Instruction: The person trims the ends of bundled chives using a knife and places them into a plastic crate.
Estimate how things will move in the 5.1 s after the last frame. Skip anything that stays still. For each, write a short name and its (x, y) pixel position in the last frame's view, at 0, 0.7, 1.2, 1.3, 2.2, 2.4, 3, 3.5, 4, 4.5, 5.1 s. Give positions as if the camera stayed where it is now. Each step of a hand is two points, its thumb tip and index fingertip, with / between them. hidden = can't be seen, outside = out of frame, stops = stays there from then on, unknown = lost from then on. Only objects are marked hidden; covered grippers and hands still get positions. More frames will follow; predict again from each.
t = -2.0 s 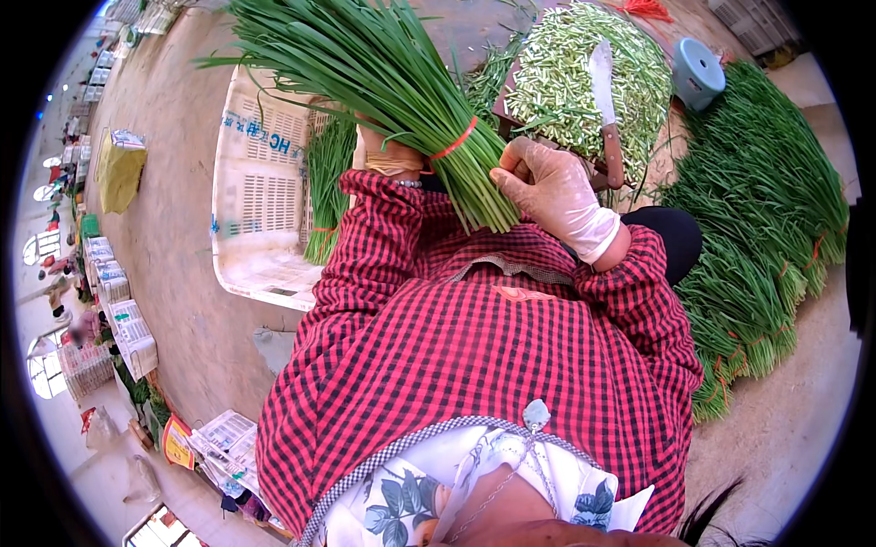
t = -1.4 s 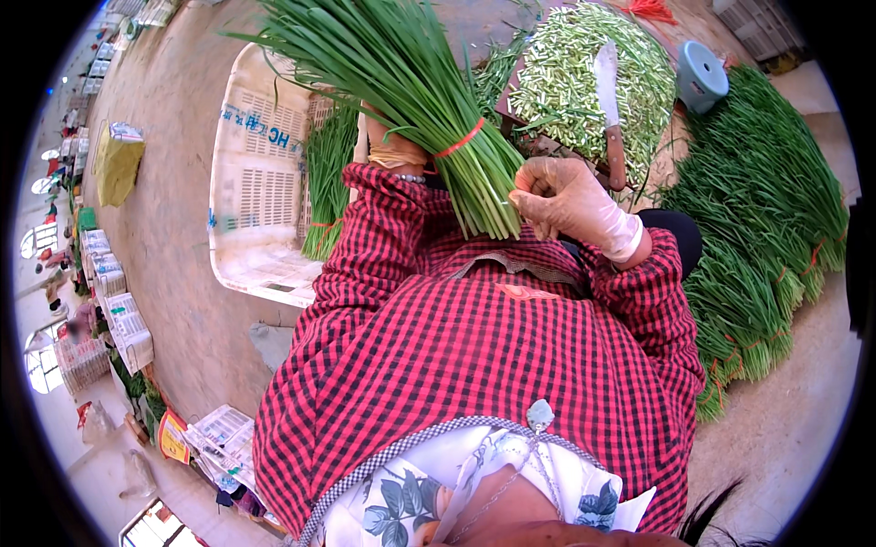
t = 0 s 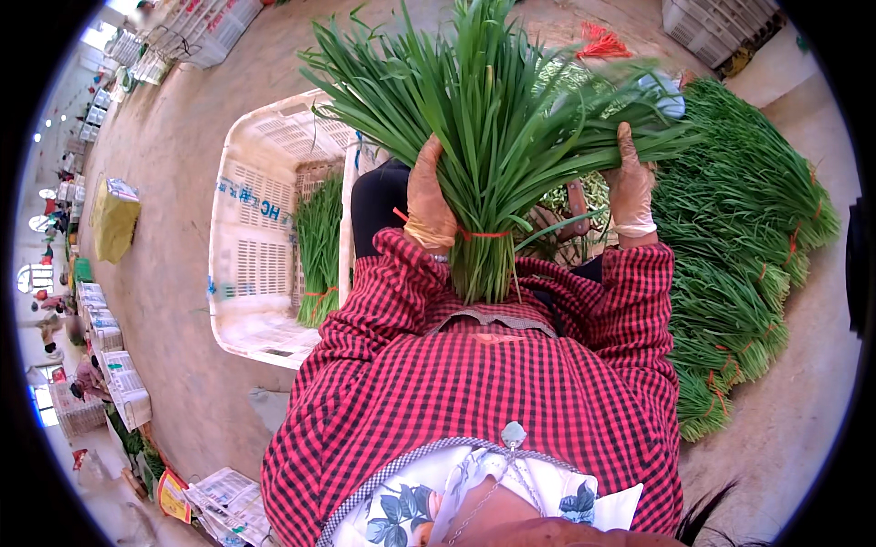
bundle of green chives tied with a red band: (485, 150) (487, 138) (478, 137) (476, 136) (484, 137) (481, 134) (478, 140) (480, 138) (476, 140) (472, 140) (466, 141)
left hand: (434, 137)/(456, 128) (430, 134)/(462, 124) (432, 133)/(464, 124) (426, 132)/(457, 123) (439, 134)/(470, 127) (435, 130)/(464, 124) (447, 132)/(471, 125) (440, 131)/(470, 122) (434, 131)/(464, 123) (430, 130)/(457, 122) (420, 126)/(448, 117)
right hand: (609, 133)/(614, 121) (514, 176)/(522, 168) (500, 130)/(496, 112) (501, 127)/(499, 120) (514, 104)/(507, 100) (611, 72)/(612, 49) (514, 107)/(516, 101) (542, 117)/(527, 95) (550, 122)/(544, 97) (554, 123)/(553, 111) (557, 119)/(556, 110)

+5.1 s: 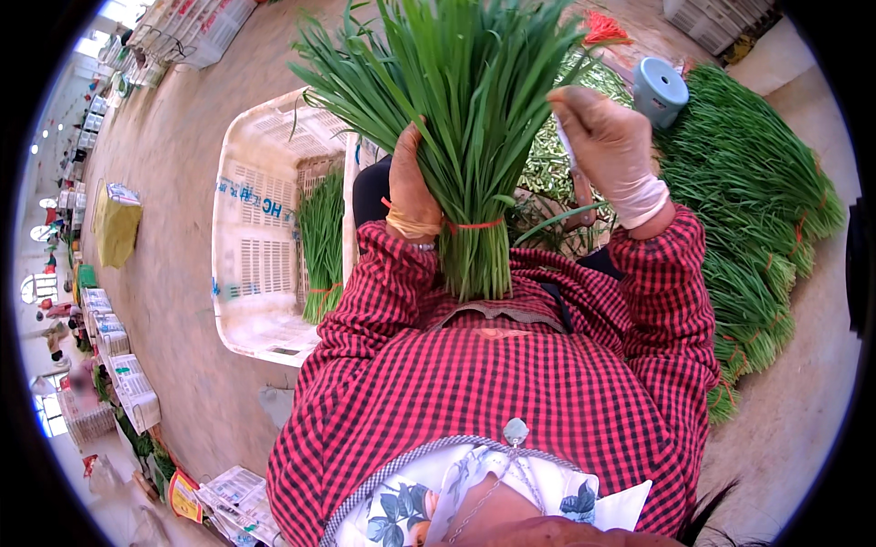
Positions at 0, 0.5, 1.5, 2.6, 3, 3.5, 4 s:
bundle of green chives tied with a red band: (465, 134) (444, 106) (521, 120) (513, 117) (481, 135) (481, 122) (486, 133)
left hand: (418, 121)/(446, 111) (402, 89)/(421, 80) (489, 116)/(486, 107) (499, 121)/(495, 110) (422, 114)/(443, 107) (448, 107)/(464, 100) (458, 110)/(470, 101)
right hand: (557, 109)/(555, 100) (552, 180)/(575, 137) (547, 101)/(536, 95) (527, 76)/(541, 57) (620, 124)/(628, 101) (502, 143)/(507, 116) (509, 134)/(507, 119)

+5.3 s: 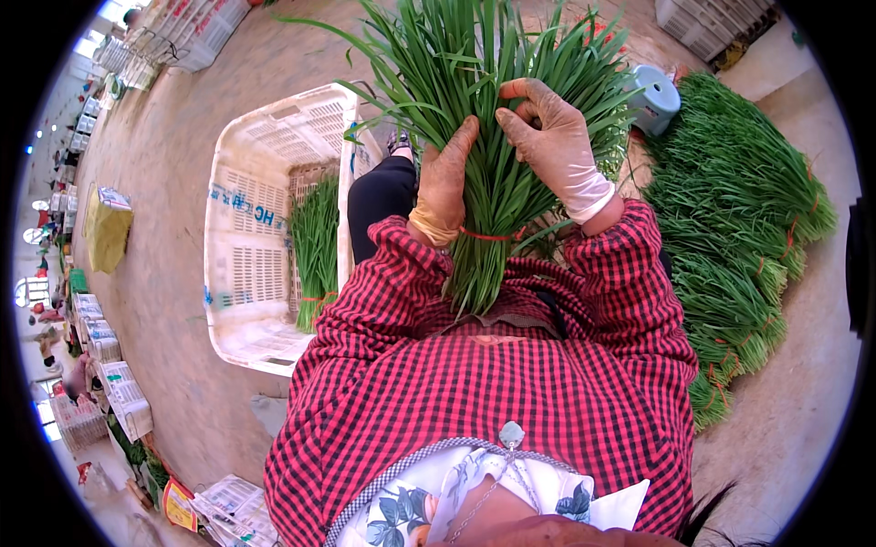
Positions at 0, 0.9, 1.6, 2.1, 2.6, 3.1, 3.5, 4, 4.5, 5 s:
bundle of green chives tied with a red band: (487, 144) (490, 142) (482, 124) (484, 131) (475, 127) (482, 127) (491, 127) (505, 143) (505, 143) (465, 125)
left hand: (470, 121)/(476, 111) (472, 123)/(476, 112) (462, 116)/(469, 111) (456, 121)/(467, 116) (435, 112)/(446, 109) (460, 121)/(460, 107) (470, 124)/(469, 111) (487, 133)/(492, 123) (488, 132)/(495, 124) (396, 111)/(423, 98)
right hand: (500, 116)/(503, 102) (499, 111)/(510, 100) (505, 131)/(497, 128) (525, 165)/(519, 177) (568, 188)/(565, 184) (549, 122)/(548, 131) (604, 171)/(604, 165) (526, 62)/(517, 48) (518, 77)/(526, 67) (649, 122)/(637, 134)

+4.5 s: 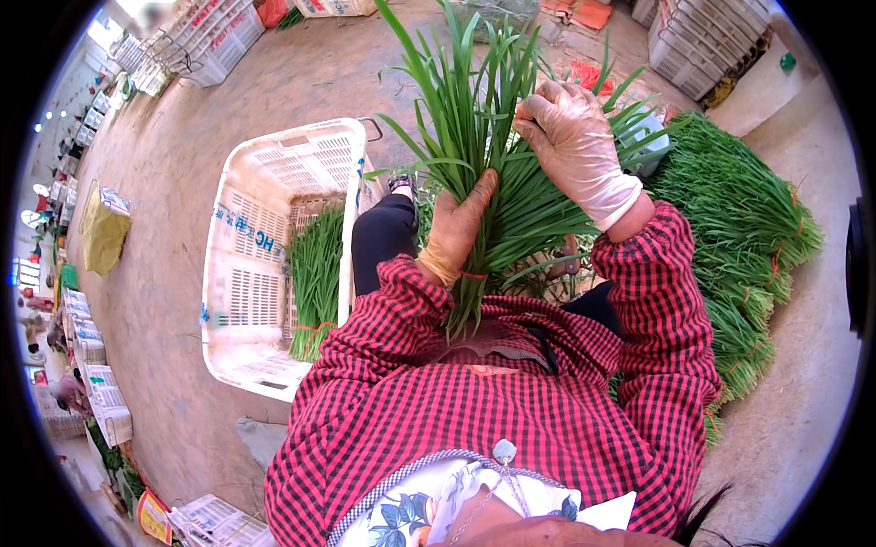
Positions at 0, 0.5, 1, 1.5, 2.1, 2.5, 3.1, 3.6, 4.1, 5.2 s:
bundle of green chives tied with a red band: (504, 186) (468, 168) (479, 169) (475, 180) (479, 171) (454, 181) (525, 174) (497, 176) (492, 195) (483, 202)
left hand: (489, 175)/(495, 168) (404, 150)/(430, 140) (418, 151)/(456, 142) (447, 177)/(461, 167) (483, 187)/(478, 171) (424, 169)/(438, 165) (461, 158)/(470, 155) (483, 156)/(493, 155) (434, 160)/(458, 156) (431, 172)/(457, 162)
right hand: (519, 125)/(527, 116) (635, 165)/(624, 177) (495, 228)/(491, 198) (503, 230)/(503, 220) (484, 136)/(483, 138) (563, 168)/(547, 172) (519, 229)/(509, 217) (519, 218)/(506, 200) (575, 200)/(579, 172) (520, 198)/(521, 188)

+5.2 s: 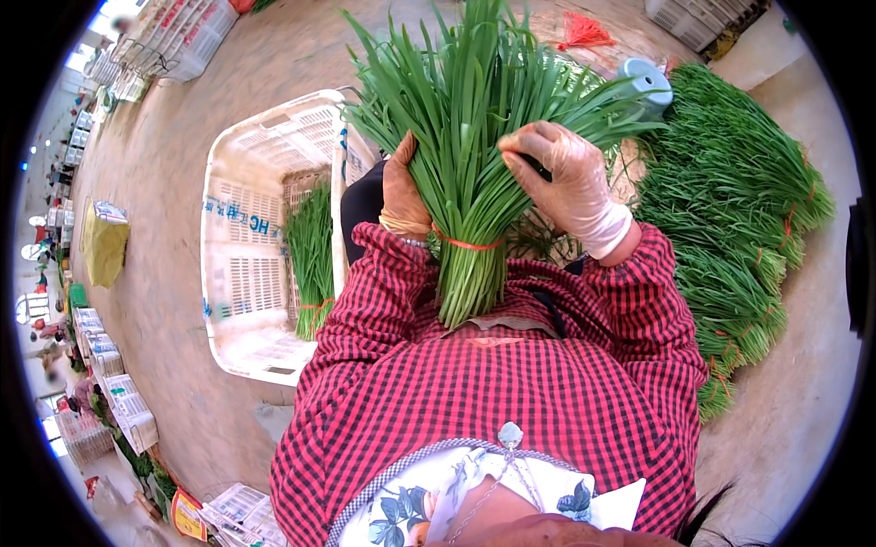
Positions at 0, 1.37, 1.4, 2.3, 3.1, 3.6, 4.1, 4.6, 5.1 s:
bundle of green chives tied with a red band: (472, 161) (483, 144) (484, 146) (510, 155) (520, 148) (515, 142) (484, 129) (494, 154) (402, 172)
left hand: (413, 134)/(441, 121) (443, 122)/(448, 116) (444, 122)/(448, 117) (491, 128)/(492, 119) (504, 134)/(504, 129) (496, 124)/(498, 118) (416, 88)/(448, 81) (442, 189)/(462, 193) (373, 175)/(420, 166)
right hand: (510, 157)/(511, 145) (585, 82)/(578, 65) (590, 67)/(584, 47) (486, 85)/(473, 72) (466, 37)/outside (499, 12)/outside (555, 170)/(537, 171) (500, 180)/(497, 177) (519, 161)/(503, 156)

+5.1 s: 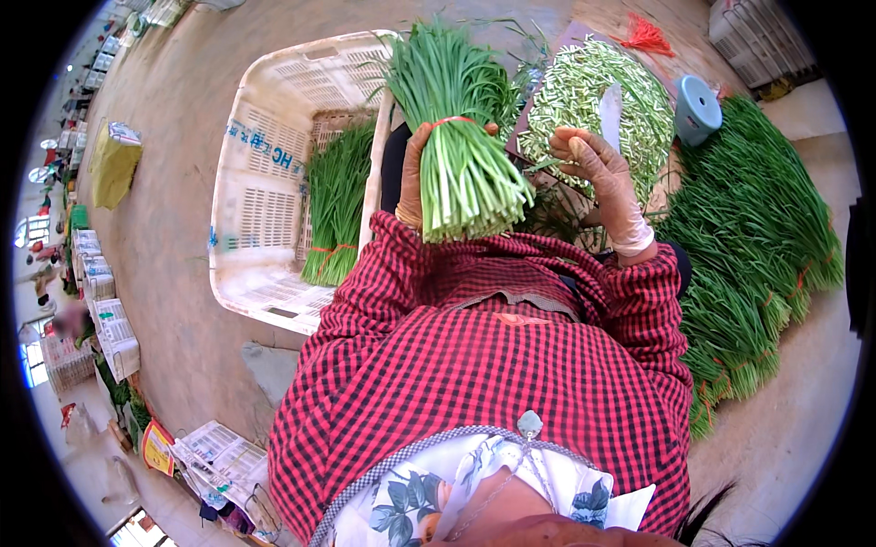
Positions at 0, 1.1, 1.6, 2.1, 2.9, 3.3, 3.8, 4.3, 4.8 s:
bundle of green chives tied with a red band: (454, 123) (453, 125) (454, 128) (453, 140) (372, 119) (399, 124) (339, 129) (304, 189) (259, 172)
left hand: (423, 120)/(475, 121) (401, 142)/(467, 134) (422, 163)/(437, 134) (426, 174)/(453, 158) (336, 147)/(397, 128) (368, 147)/(432, 133) (319, 146)/(372, 136) (280, 171)/(297, 170) (274, 179)/(253, 149)
right hand: (577, 139)/(559, 131) (522, 155)/(515, 148) (488, 199)/(492, 187) (496, 204)/(499, 198) (478, 201)/(482, 166) (450, 173)/(447, 183) (603, 223)/(605, 225) (604, 213)/(601, 200) (607, 229)/(608, 214)

